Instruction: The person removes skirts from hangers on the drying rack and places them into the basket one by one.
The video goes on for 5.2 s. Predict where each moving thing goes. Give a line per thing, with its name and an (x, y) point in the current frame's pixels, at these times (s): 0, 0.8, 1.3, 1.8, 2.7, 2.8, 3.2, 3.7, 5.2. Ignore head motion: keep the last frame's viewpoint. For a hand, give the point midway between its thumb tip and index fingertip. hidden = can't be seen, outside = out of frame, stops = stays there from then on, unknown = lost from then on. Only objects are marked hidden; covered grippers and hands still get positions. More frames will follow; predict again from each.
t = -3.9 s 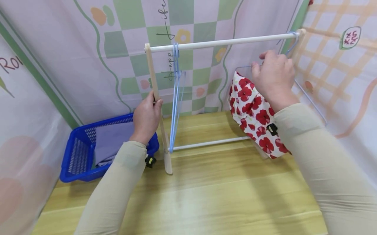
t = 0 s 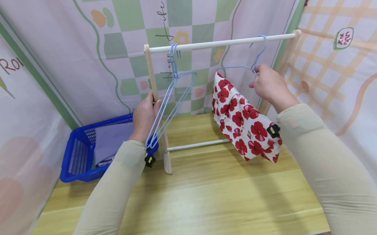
white skirt with red flowers: (243, 122) (236, 123) (231, 123) (225, 123) (214, 126) (213, 127) (209, 129) (202, 131) (201, 131)
light blue wire hanger: (252, 82) (243, 84) (236, 85) (231, 87) (221, 90) (219, 90) (214, 91) (207, 92) (204, 93)
right hand: (264, 71) (255, 72) (248, 73) (242, 75) (229, 80) (227, 81) (222, 83) (215, 85) (207, 81)

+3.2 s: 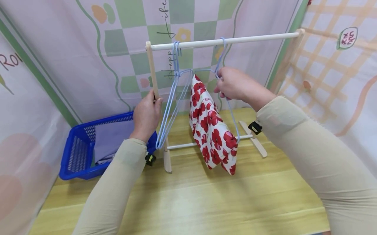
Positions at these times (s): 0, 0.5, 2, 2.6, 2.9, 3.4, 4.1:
white skirt with red flowers: (210, 129) (204, 130) (202, 131) stops
light blue wire hanger: (216, 89) (210, 91) (206, 91) (205, 92) stops
left hand: (169, 97) (169, 97) (169, 98) (168, 99) (163, 102) (182, 124) (193, 139)
right hand: (224, 82) (217, 83) (209, 79) (207, 80) stops

